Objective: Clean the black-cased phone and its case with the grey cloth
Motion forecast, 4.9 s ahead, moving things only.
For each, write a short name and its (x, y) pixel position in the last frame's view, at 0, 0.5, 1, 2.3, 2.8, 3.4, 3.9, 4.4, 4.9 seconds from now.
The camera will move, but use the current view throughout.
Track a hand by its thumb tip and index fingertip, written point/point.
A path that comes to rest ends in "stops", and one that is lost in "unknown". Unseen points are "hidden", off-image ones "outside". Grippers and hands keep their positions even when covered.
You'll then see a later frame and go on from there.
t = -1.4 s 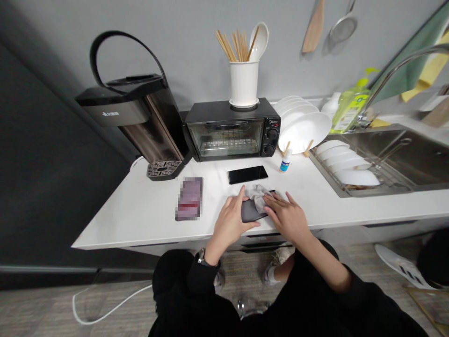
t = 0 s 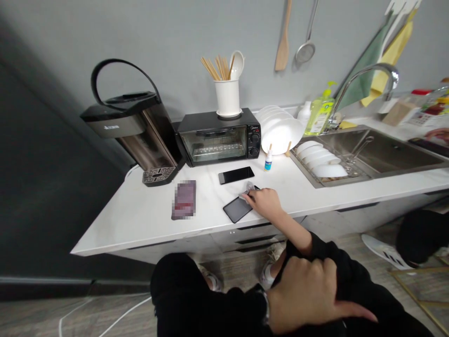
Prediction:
black phone case: (241, 206) (236, 198) (236, 196) (250, 199) (249, 198) (245, 200) (245, 200) (250, 201) (252, 200)
grey cloth: (248, 192) (243, 188) (242, 187) (235, 206) (236, 209) (256, 185) (264, 178) (235, 206) (234, 208)
left hand: (350, 295)/(321, 273) outside outside (241, 218)/(232, 188) (242, 216)/(230, 186) (242, 214)/(229, 185) (232, 199)/(232, 192) (241, 221)/(227, 191) (240, 220)/(229, 189)
right hand: (244, 196)/(252, 199) (240, 193)/(247, 190) (238, 188)/(246, 186) (239, 219)/(237, 209) (240, 214)/(239, 204) (242, 208)/(242, 204) (270, 184)/(266, 185) (242, 220)/(234, 207) (240, 219)/(235, 204)

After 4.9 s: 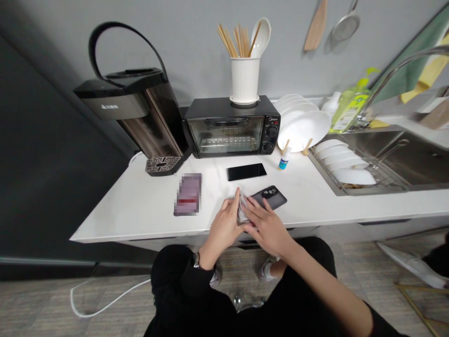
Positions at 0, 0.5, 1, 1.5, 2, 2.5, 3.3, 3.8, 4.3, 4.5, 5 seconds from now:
grey cloth: (245, 209) (254, 201) (250, 210) (256, 203) (270, 194) (262, 197) (252, 211) (249, 211) (267, 197) (259, 204) (262, 198)
left hand: (250, 222)/(240, 188) (250, 222)/(241, 188) (249, 222)/(243, 188) (251, 223)/(243, 189) (251, 224)/(245, 190) (250, 224)/(245, 190) (254, 225)/(247, 189) stops
right hand: (250, 223)/(246, 204) (245, 238)/(244, 203) (250, 238)/(245, 211) (253, 232)/(250, 201) (258, 234)/(261, 198) (249, 232)/(251, 203) (252, 236)/(251, 202) (252, 236)/(252, 202) (255, 221)/(261, 192) (255, 221)/(260, 193) (259, 219)/(264, 192)

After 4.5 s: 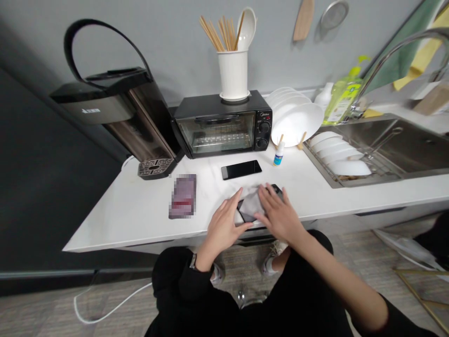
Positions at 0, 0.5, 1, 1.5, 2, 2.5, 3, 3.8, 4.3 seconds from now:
black phone case: (260, 204) (259, 204) (266, 200) (257, 206) (264, 201) (261, 202) (257, 203) (259, 204) (267, 198)
grey cloth: (253, 202) (257, 196) (246, 205) (254, 200) (250, 198) (260, 195) (267, 190) (258, 206) (253, 205)
right hand: (250, 220)/(254, 192) (254, 218)/(258, 191) (248, 228)/(250, 197) (251, 224)/(252, 195) (250, 235)/(250, 200) (257, 228)/(248, 206) (258, 219)/(254, 196) (258, 226)/(260, 196) (258, 228)/(255, 199)

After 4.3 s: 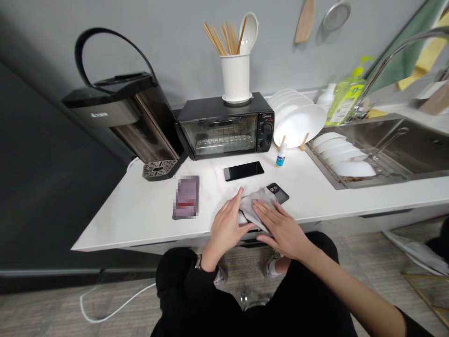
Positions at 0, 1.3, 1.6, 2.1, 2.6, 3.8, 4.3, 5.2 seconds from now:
black phone case: (269, 198) (260, 203) (261, 204) (269, 199) (262, 207) (268, 199) (258, 208) (260, 205)
grey cloth: (256, 206) (277, 190) (272, 187) (259, 203) (257, 199) (250, 207) (262, 198) (262, 203)
right hand: (260, 229)/(258, 200) (256, 223)/(269, 190) (253, 223)/(264, 190) (253, 243)/(250, 205) (250, 232)/(254, 197) (250, 240)/(255, 201) (255, 225)/(260, 195) (258, 231)/(262, 197)

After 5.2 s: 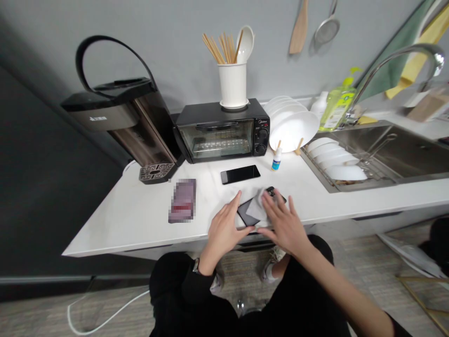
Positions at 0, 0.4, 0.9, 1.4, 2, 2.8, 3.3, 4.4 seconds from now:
black phone case: (256, 208) (255, 209) (261, 191) (261, 190) (245, 165) stops
dark smartphone: (240, 174) (240, 174) (240, 174) (238, 174) (252, 201) (259, 199) (254, 204) (251, 203)
grey cloth: (258, 206) (271, 197) (278, 198) (268, 210) (272, 198) (241, 211) (249, 200) (258, 190)
left hand: (250, 227)/(240, 192) (247, 228)/(243, 195) (242, 187)/(239, 181) (223, 186)/(225, 179) (247, 203)/(249, 194) (246, 220)/(240, 187) (250, 224)/(239, 187) (249, 223)/(240, 188)
right hand: (255, 234)/(258, 200) (280, 209)/(277, 192) (294, 205)/(283, 192) (276, 207)/(266, 208) (276, 199)/(271, 193) (244, 225)/(240, 205) (251, 221)/(245, 202) (252, 223)/(248, 198)

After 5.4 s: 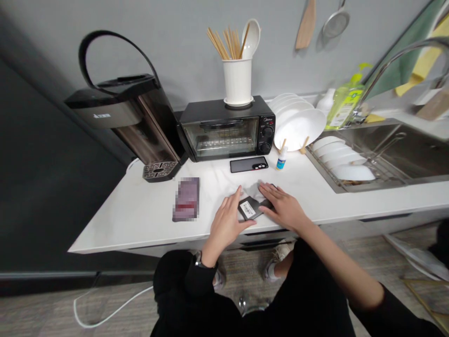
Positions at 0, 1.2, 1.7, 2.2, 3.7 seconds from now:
grey cloth: (257, 193) (251, 203) (257, 194) (256, 200) (267, 193)
left hand: (254, 222)/(242, 186) (252, 218)/(243, 196) (250, 212)/(242, 193) (248, 213)/(246, 200) (247, 209)/(248, 211)
right hand: (251, 223)/(249, 198) (256, 220)/(253, 196) (257, 205)/(257, 189) (251, 216)/(250, 191) (252, 200)/(256, 188)

